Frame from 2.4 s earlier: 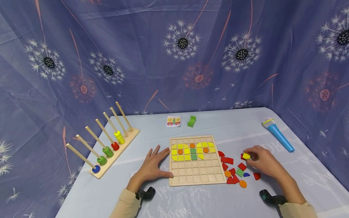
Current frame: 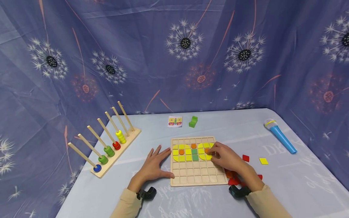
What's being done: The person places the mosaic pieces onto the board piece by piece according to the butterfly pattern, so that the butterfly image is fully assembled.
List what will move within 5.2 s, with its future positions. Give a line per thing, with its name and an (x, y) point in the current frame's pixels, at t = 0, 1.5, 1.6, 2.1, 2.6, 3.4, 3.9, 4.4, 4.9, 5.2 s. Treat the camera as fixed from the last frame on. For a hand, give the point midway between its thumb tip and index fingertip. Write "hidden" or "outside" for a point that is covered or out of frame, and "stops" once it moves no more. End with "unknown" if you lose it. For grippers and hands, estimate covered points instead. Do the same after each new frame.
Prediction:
yellow quarter-circle tile: (202, 157) (202, 157) (202, 157) (202, 157) (202, 157) (202, 157) (203, 157) (202, 157) (216, 155) (217, 157)
right hand: (210, 158) (264, 162) (263, 162) (260, 161) (229, 157) (202, 159) (202, 159) (205, 160) (218, 160) (217, 161)

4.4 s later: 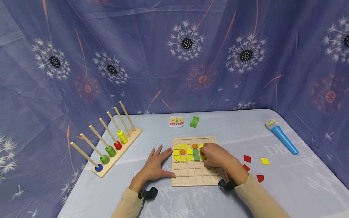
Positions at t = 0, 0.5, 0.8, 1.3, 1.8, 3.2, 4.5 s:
yellow square tile: (265, 161) (265, 161) (265, 161) (265, 161) (265, 161) (247, 157) (205, 157)
yellow quarter-circle tile: (203, 157) (217, 155) (218, 157) (216, 157) (219, 156) stops
right hand: (207, 160) (219, 160) (218, 161) (219, 158) (233, 157) (246, 160) (204, 160)

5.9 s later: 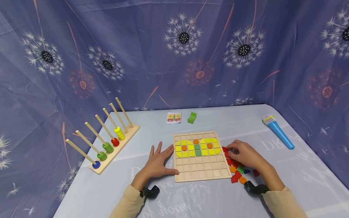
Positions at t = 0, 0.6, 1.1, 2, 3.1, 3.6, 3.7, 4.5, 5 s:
red quarter-circle tile: (225, 149) (224, 147) (226, 146) (226, 147) (209, 150) (194, 153) (191, 154) (180, 160) (179, 160)
right hand: (228, 153) (226, 150) (228, 148) (225, 149) (210, 153) (195, 156) (192, 157) (179, 163) (178, 163)

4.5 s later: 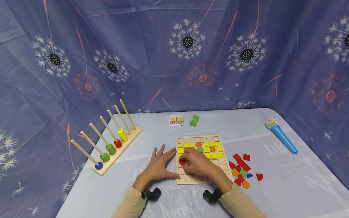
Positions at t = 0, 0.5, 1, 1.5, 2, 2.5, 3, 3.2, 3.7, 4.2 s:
right hand: (182, 165) (180, 165) (181, 165) (181, 160) (182, 163) (180, 164) (187, 161) (197, 159) (224, 156) (238, 161)

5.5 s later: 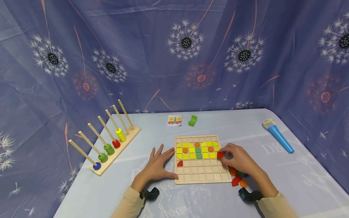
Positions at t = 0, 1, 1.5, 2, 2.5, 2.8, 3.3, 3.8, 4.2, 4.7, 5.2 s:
red square tile: (220, 155) (191, 160) (187, 163) stops
red square tile: (244, 157) (244, 157) (244, 157) (244, 157) (244, 157) (244, 157) (244, 156) (237, 154) (227, 154) (210, 157) (197, 160)
right hand: (221, 158) (192, 162) (187, 165) (198, 162) (227, 158) (243, 159) (246, 158) (237, 157) (226, 157) (209, 160) (197, 162)

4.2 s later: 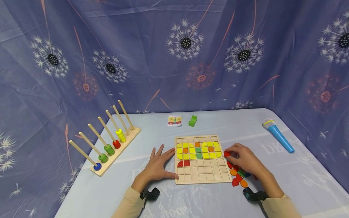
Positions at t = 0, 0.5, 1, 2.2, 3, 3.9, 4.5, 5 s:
red square tile: (227, 154) (210, 157) (197, 160) (193, 162) stops
green square tile: (242, 173) (242, 173) (242, 173) (242, 173) (242, 173) (242, 168) (231, 162) (213, 161)
right hand: (226, 157) (209, 160) (197, 162) (196, 164) (231, 161) (244, 173) (235, 166) (218, 165)

